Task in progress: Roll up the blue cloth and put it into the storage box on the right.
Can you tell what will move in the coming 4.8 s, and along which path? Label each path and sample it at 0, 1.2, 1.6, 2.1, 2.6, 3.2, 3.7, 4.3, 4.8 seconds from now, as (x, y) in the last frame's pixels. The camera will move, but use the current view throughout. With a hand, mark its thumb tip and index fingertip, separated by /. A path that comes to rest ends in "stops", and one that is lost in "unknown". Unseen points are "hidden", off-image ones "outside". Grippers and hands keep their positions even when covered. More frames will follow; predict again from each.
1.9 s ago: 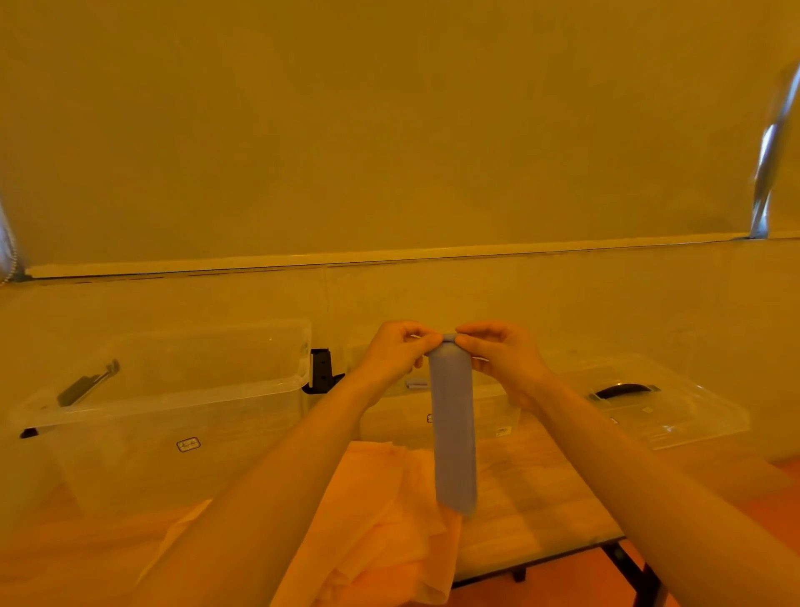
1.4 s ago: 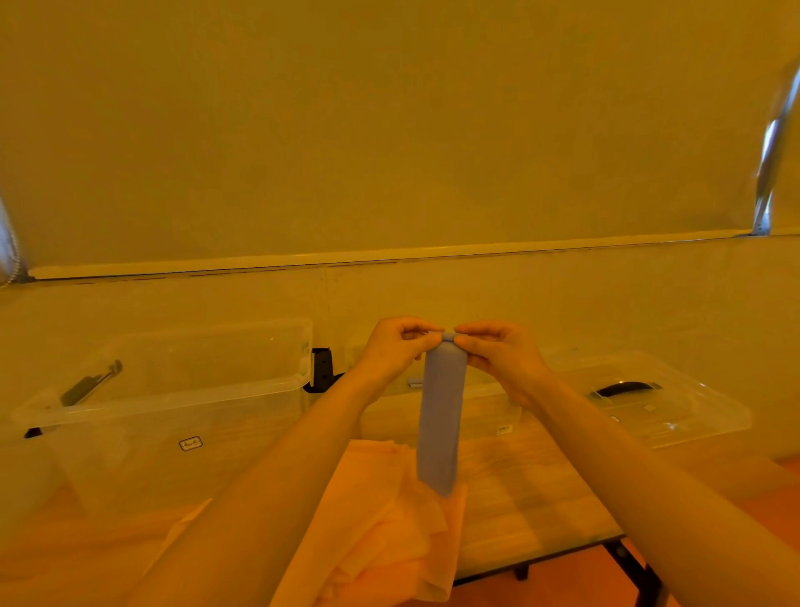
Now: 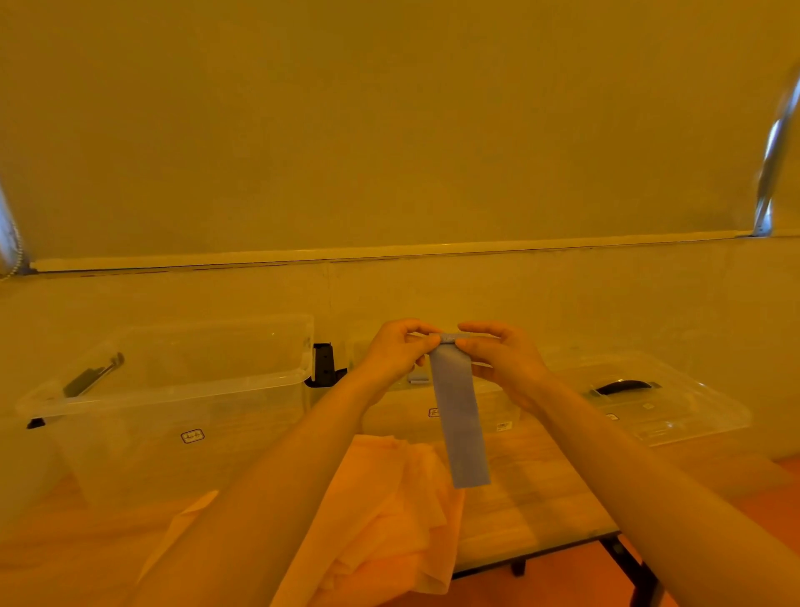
blue cloth strip: (459, 411) (442, 404) (438, 401) (431, 395) (441, 398) (457, 400) (449, 395) (451, 390) (442, 388)
right hand: (455, 339)/(457, 327) (455, 344)/(454, 336) (451, 345)/(453, 336) (448, 354)/(453, 334) (455, 342)/(456, 335) (454, 346)/(452, 340) (455, 353)/(454, 340) (459, 358)/(458, 344) (449, 366)/(448, 349)

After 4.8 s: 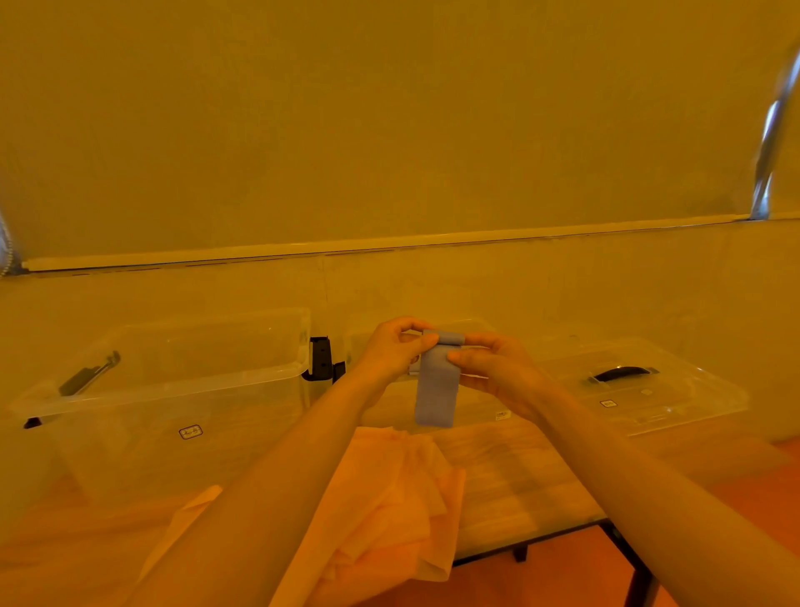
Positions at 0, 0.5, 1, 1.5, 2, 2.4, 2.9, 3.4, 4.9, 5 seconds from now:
blue cloth strip: (439, 378) (448, 380) (448, 377) (451, 370) (450, 366) (448, 362) (443, 355) stops
left hand: (436, 332)/(436, 330) (436, 337)/(436, 331) (434, 339)/(435, 338) (437, 336)/(440, 337) (436, 338)/(438, 340) (435, 341)/(440, 333) (430, 343)/(439, 333) (431, 337)/(437, 331) (431, 349)/(435, 342) (432, 348)/(433, 341)

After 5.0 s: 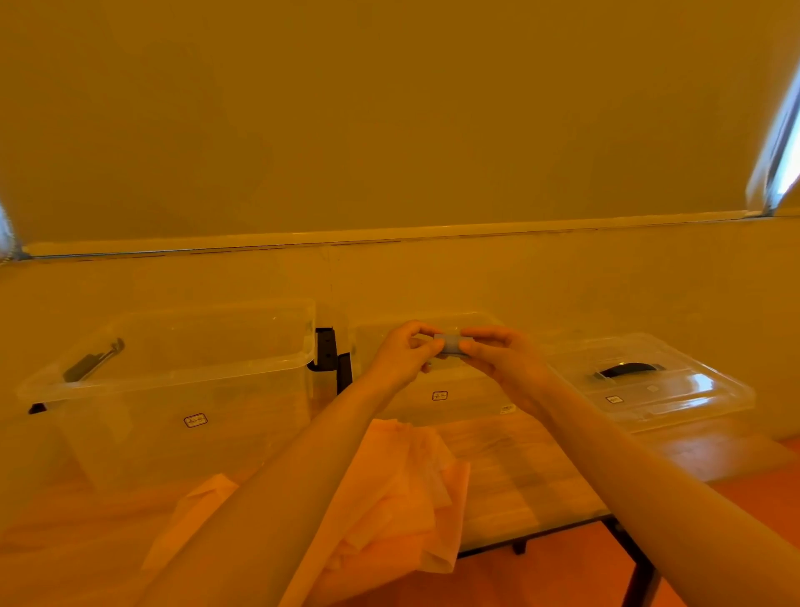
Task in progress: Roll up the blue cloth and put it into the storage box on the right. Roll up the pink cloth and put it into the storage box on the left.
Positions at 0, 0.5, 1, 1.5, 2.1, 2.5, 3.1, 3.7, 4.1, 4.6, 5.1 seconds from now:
blue cloth strip: (451, 344) (446, 324) (438, 332) (442, 352) (445, 359) stops
pink cloth strip: (361, 483) (361, 483) (361, 483) (361, 483) (361, 483) (361, 483) (361, 483) (361, 483) (331, 500) stops
left hand: (441, 340)/(441, 334) (438, 320)/(435, 318) (432, 334)/(432, 330) (434, 354)/(436, 350) (436, 358)/(436, 352) (434, 357)/(437, 351) (435, 305)/(434, 301) (330, 428)/(333, 413) (276, 497)/(270, 475) (296, 498)/(295, 469) (313, 486)/(331, 464)
right hand: (461, 345)/(461, 332) (451, 323)/(458, 316) (442, 333)/(450, 325) (446, 353)/(453, 345) (449, 357)/(453, 354) (449, 357)/(453, 353) (449, 300)/(452, 296) (389, 422)/(390, 412) (388, 479)/(394, 465) (384, 487)/(385, 462) (377, 483)/(379, 455)

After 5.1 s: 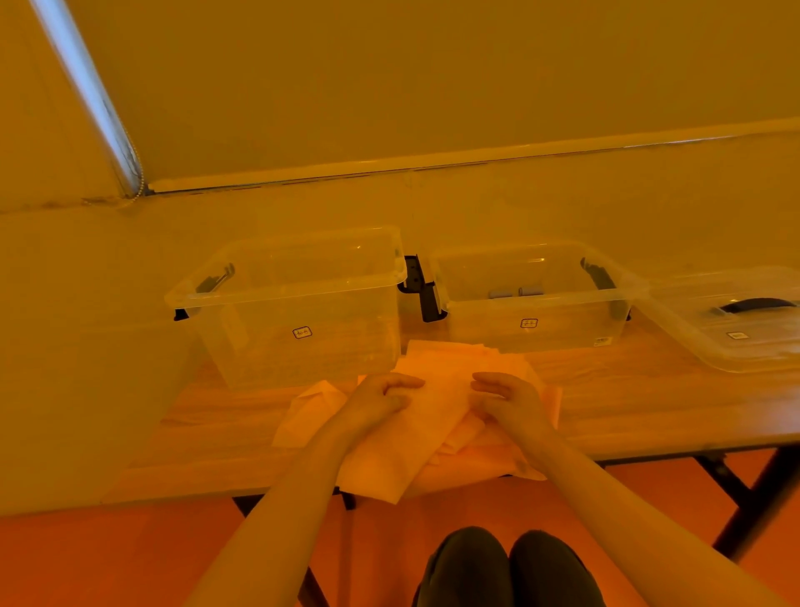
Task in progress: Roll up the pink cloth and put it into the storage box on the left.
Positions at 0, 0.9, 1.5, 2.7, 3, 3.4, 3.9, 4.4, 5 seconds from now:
pink cloth strip: (419, 415) (400, 383) (386, 307) (376, 317) (374, 306) (375, 317) (371, 337) stops
left hand: (409, 394)/(424, 376) (403, 326)/(406, 312) (353, 208)/(354, 198) (333, 199)/(335, 193) (332, 191)/(335, 185) (337, 224)/(339, 215) (330, 239)/(330, 234) (312, 292)/(312, 281) (340, 317)/(343, 302)
right hand: (470, 395)/(471, 371) (447, 324)/(442, 317) (405, 195)/(402, 188) (387, 193)/(384, 189) (382, 183)/(380, 178) (382, 214)/(383, 204) (398, 216)/(400, 206) (404, 277)/(404, 266) (381, 322)/(382, 306)

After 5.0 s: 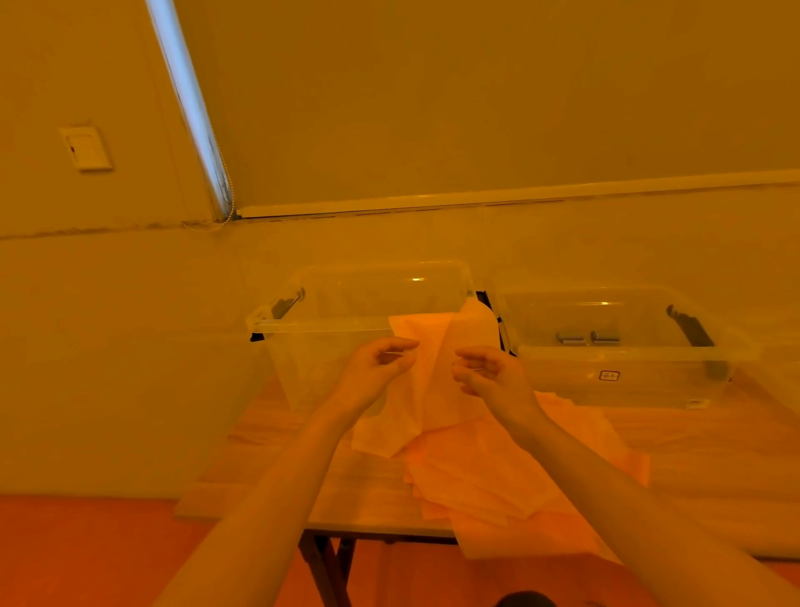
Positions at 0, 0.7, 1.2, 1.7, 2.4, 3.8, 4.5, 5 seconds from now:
pink cloth strip: (435, 375) (423, 383) (439, 402) (435, 410) (486, 427) (461, 476) (458, 475) (452, 471)
left hand: (412, 356)/(416, 340) (402, 371)/(427, 343) (433, 369)/(438, 348) (420, 416)/(424, 399) (446, 369)/(447, 345) outside outside outside
right hand: (454, 364)/(455, 348) (450, 368)/(452, 346) (480, 355)/(473, 346) (484, 407)/(468, 399) (509, 380)/(502, 360) outside outside outside

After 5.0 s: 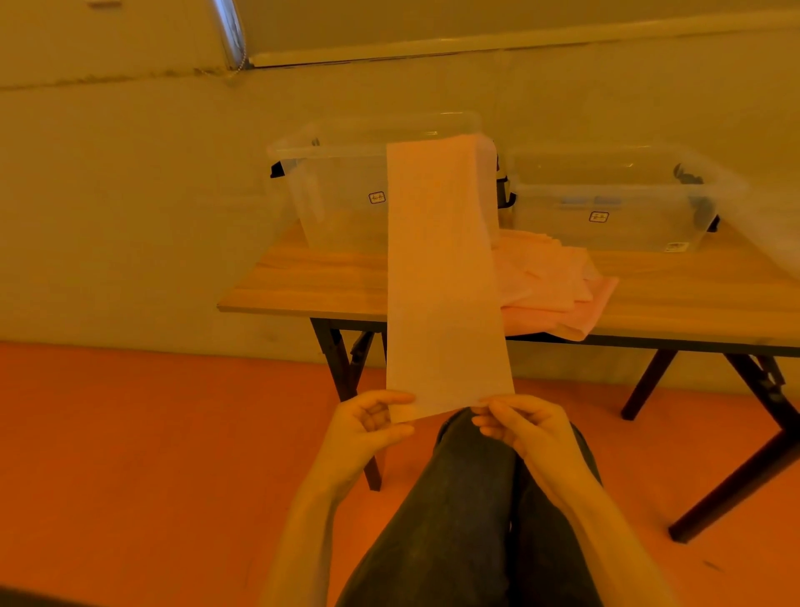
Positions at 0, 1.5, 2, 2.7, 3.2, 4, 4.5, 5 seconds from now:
left hand: (413, 428)/(412, 396) (391, 410)/(387, 403) (377, 414)/(394, 408) (391, 418)/(398, 409) (387, 415)/(392, 409) (390, 415)/(399, 408) (393, 425)/(397, 412) (394, 413)/(399, 407)
right hand: (494, 406)/(478, 396) (482, 408)/(487, 403) (483, 418)/(467, 414) (486, 412)/(475, 402) (484, 419)/(477, 410) (490, 413)/(483, 399) stops

